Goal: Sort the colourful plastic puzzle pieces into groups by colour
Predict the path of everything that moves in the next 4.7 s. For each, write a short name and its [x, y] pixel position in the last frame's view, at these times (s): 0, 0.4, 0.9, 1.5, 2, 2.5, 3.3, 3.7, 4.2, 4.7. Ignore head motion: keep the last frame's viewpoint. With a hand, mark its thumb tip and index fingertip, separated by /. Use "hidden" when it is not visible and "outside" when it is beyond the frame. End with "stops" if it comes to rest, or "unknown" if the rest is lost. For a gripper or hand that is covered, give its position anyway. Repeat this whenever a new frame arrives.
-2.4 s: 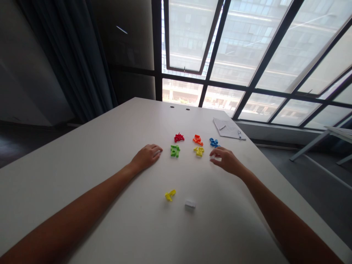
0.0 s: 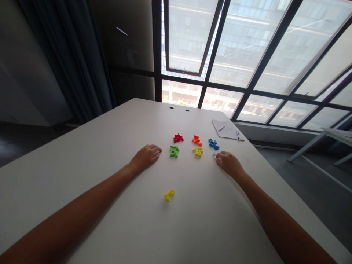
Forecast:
yellow puzzle piece: [169, 195] [169, 195] [170, 195] [201, 160] stops
left hand: [159, 153]/[162, 152] [159, 153]/[162, 152] [159, 154]/[162, 152] [159, 153]/[162, 152] [159, 153]/[162, 152] [159, 153]/[162, 152] [165, 166]/[168, 166] [174, 203]/[180, 176] unknown
right hand: [217, 159]/[216, 159] [188, 185]/[184, 181] [173, 207]/[166, 203] [200, 163]/[200, 159] [201, 159]/[204, 161] [203, 163]/[200, 159] [201, 171]/[196, 166] [185, 216]/[185, 175] [183, 217]/[183, 179] [182, 217]/[184, 179]

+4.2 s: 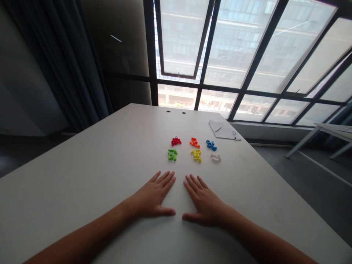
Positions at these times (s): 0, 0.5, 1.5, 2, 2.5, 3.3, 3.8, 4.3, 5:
right hand: [184, 221]/[182, 182] [183, 220]/[183, 182] [187, 203]/[182, 182] [197, 186]/[189, 186] [193, 192]/[186, 191] [194, 199]/[186, 200] [195, 200]/[188, 202] [206, 176]/[202, 178] [220, 158]/[216, 157]

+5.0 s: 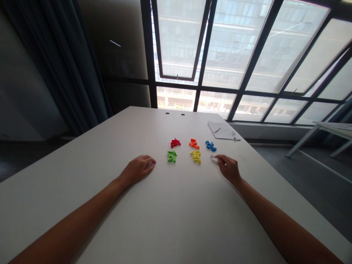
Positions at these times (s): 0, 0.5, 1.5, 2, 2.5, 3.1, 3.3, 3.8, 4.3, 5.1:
pile of colourful puzzle pieces: [192, 151] [192, 151] [185, 158] [185, 162] [185, 158] [179, 160] [180, 161] [178, 161] [179, 163] [179, 167]
left hand: [154, 165]/[155, 164] [173, 164]/[170, 140] [184, 156]/[185, 143] [177, 173]/[179, 146] [183, 170]/[186, 146] [186, 147]/[184, 137] [188, 147]/[186, 140] [181, 148]/[184, 146] [178, 176]/[181, 153] [183, 158]/[183, 147]
right hand: [220, 159]/[215, 158] [205, 146]/[209, 140] [182, 154]/[183, 144] [197, 181]/[197, 154] [185, 170]/[184, 150] [187, 163]/[187, 150] [184, 172]/[185, 152] [188, 164]/[185, 155] [179, 176]/[180, 154] [184, 161]/[184, 150]

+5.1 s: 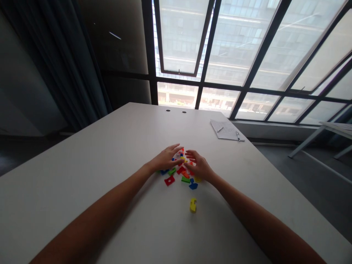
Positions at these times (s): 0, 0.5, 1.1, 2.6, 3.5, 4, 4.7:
pile of colourful puzzle pieces: [180, 171] [179, 175] [180, 175] [138, 149] [141, 149] stops
left hand: [184, 161]/[184, 148] [186, 162]/[189, 158] [172, 201]/[178, 163] [139, 163]/[135, 141] [151, 160]/[153, 153] [172, 183]/[174, 184] [173, 194]/[176, 169]
right hand: [185, 164]/[186, 152] [185, 195]/[185, 165] [186, 196]/[185, 160] [141, 152]/[151, 135] [193, 192]/[186, 192] [198, 180]/[192, 180] [186, 196]/[188, 169]

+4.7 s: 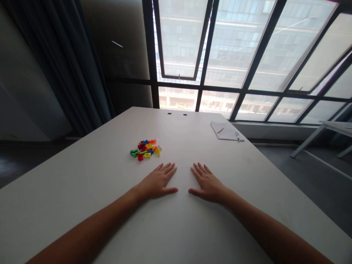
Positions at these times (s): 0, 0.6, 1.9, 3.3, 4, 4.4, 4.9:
pile of colourful puzzle pieces: [146, 150] [146, 150] [146, 150] [148, 150] [151, 153] [172, 171] [182, 187]

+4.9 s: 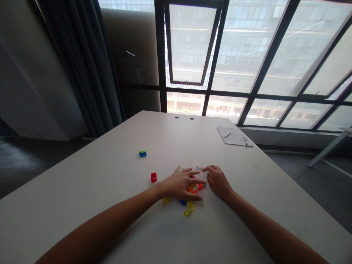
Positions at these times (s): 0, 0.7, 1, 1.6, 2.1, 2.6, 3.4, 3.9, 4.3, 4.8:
red block puzzle piece with hole: [154, 177] [154, 177] [154, 177] [156, 179] [158, 180] [170, 166] [178, 145] stops
red T-shaped puzzle piece: hidden [189, 172] [189, 172] [189, 172] [189, 173] [192, 169] [192, 170] [192, 169] stops
blue and green puzzle pieces: [142, 154] [146, 155] [165, 166] [178, 180] stops
left hand: [201, 201]/[208, 183] [147, 157]/[152, 152] [164, 166]/[171, 163] [166, 171]/[173, 169] [160, 186]/[162, 183] [172, 169]/[172, 163] [180, 144]/[176, 145] [174, 151]/[172, 146] [171, 163]/[172, 158] [170, 163]/[172, 158]
right hand: [210, 174]/[202, 170] [208, 173]/[202, 173] [206, 176]/[201, 176] [207, 175]/[201, 175] [195, 175]/[189, 176] [195, 172]/[192, 169] [196, 171]/[192, 169] [198, 170]/[193, 169] [195, 169]/[195, 169] [196, 167]/[195, 168]

